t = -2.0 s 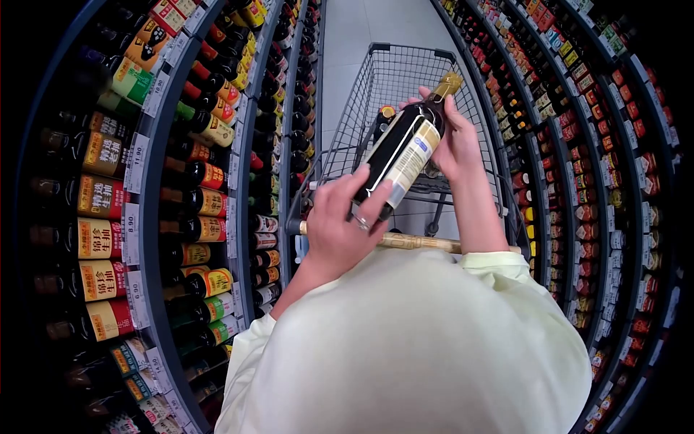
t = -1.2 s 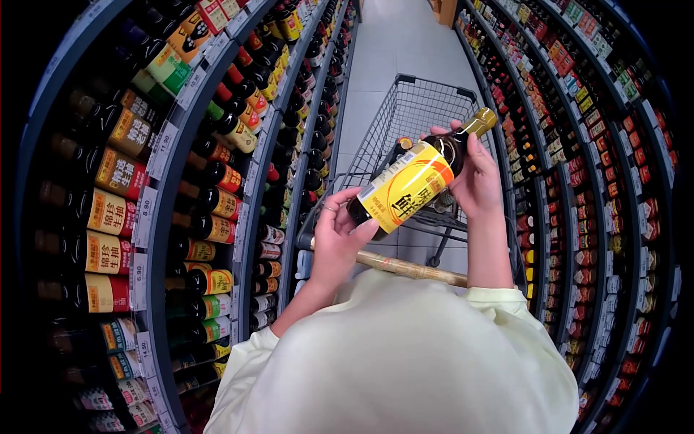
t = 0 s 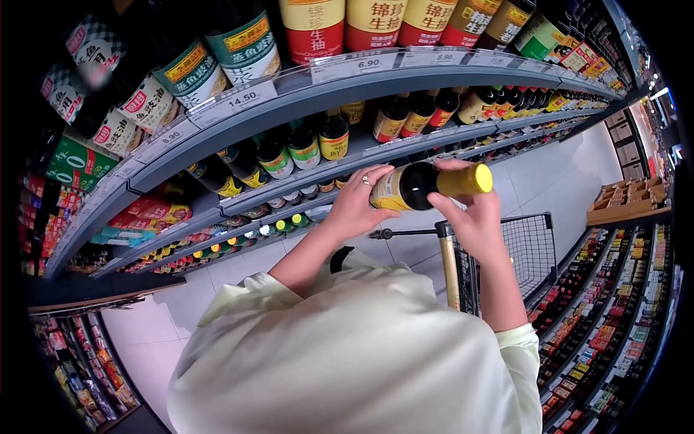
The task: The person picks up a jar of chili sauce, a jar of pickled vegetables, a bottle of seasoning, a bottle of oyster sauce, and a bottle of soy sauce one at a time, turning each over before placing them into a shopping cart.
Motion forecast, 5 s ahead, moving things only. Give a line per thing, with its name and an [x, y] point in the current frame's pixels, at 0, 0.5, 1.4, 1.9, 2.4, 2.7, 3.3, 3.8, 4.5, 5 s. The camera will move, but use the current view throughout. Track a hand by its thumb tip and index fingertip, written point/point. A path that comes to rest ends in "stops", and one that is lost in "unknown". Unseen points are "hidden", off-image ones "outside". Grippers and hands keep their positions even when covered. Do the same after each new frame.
dark soy sauce bottle with yellow label and gold cap: [418, 186] [385, 137] [364, 128] stops
gray wire shopping cart with tan handle: [504, 260] [504, 260] [504, 260] [504, 260] [501, 262] [497, 267] [488, 279] [491, 277] [502, 267] [514, 263]
left hand: [396, 217]/[391, 168] [384, 168]/[360, 129] [381, 171]/[352, 136] [385, 169]/[354, 135] [385, 204]/[371, 206] [436, 233]/[445, 224] [468, 266]/[478, 251] [454, 271]/[455, 255] [511, 233]/[499, 221] [509, 247]/[501, 232]
right hand: [432, 198]/[442, 169] [390, 145]/[397, 120] [364, 111]/[371, 94] [363, 112]/[373, 90] [473, 244]/[480, 234] [500, 339]/[510, 326] [475, 396]/[475, 393] [477, 390]/[481, 387] [511, 365]/[504, 368] [509, 351]/[514, 352]

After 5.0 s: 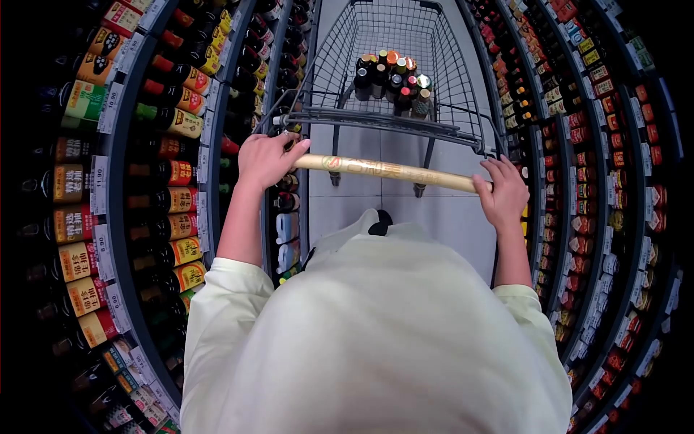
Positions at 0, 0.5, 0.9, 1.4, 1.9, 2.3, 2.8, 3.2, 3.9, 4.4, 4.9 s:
gray wire shopping cart with tan handle: [393, 89] [393, 94] [379, 103] [351, 103] [343, 99] [343, 97] [352, 87] [343, 85] [316, 78] [318, 71] [315, 64]
left hand: [306, 145]/[294, 141] [305, 175]/[289, 164] [286, 174]/[274, 169] [264, 170]/[261, 174] [259, 163]/[256, 171] [258, 160]/[253, 167] [258, 155]/[253, 159] [267, 165]/[255, 163] [245, 164]/[244, 163] [244, 146]/[243, 146] [242, 135]/[245, 128]
right hand: [474, 178]/[485, 165] [477, 196]/[482, 178] [465, 200]/[473, 184] [462, 188]/[469, 175] [459, 182]/[465, 167] [461, 188]/[459, 170] [459, 181]/[461, 180] [459, 182]/[460, 178] [447, 179]/[454, 176] [447, 165]/[453, 164] [441, 151]/[449, 154]

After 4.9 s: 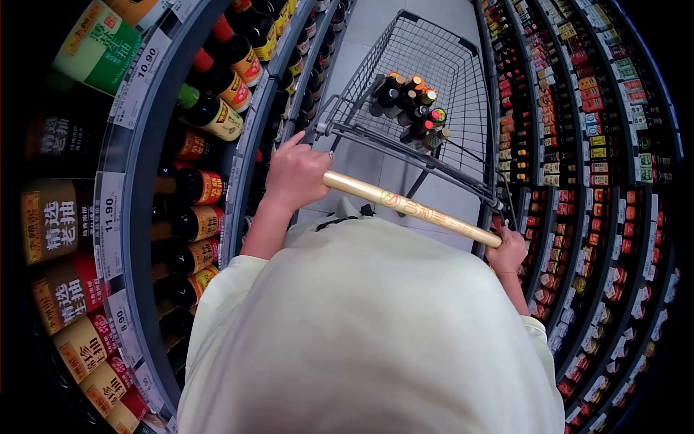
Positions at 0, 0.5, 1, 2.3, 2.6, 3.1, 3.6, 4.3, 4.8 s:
gray wire shopping cart with tan handle: [409, 112] [398, 102] [404, 103] hidden [405, 106] [418, 103] [430, 99] [435, 98] [442, 99]
right hand: [493, 235]/[498, 240] [497, 232]/[502, 233] [485, 226]/[501, 215] unknown

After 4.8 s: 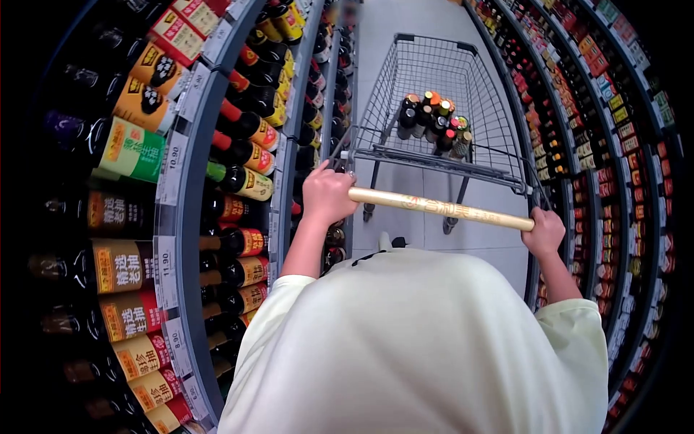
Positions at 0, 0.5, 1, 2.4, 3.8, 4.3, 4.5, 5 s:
gray wire shopping cart with tan handle: [432, 122] [431, 125] [427, 128] [434, 111] [458, 89] [455, 83] [453, 80] [458, 76]
left hand: [355, 194]/[352, 187] [353, 191]/[352, 183] [354, 188]/[354, 181] [357, 176]/[356, 169] [369, 148]/[367, 140] [369, 131]/[364, 127] [371, 127]/[363, 123] [372, 124]/[364, 123]
right hand: [530, 224]/[534, 223] [530, 223]/[534, 223] [529, 220]/[534, 220] [527, 209]/[534, 212] [533, 185]/[540, 186] [532, 180]/[537, 178] [532, 177]/[536, 176] [532, 174]/[537, 175]

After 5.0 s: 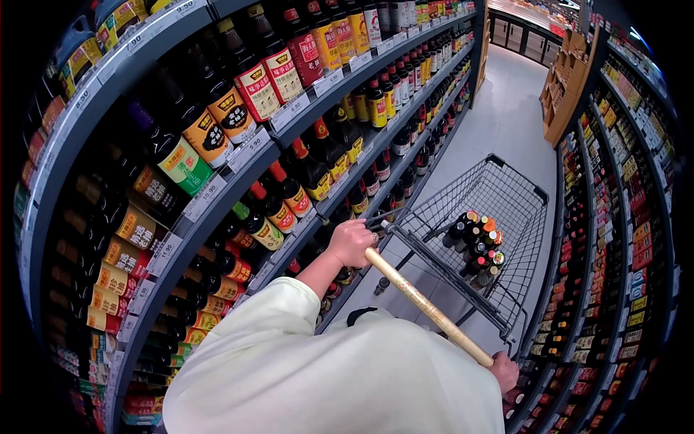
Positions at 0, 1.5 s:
gray wire shopping cart with tan handle: [475, 245] [456, 250]

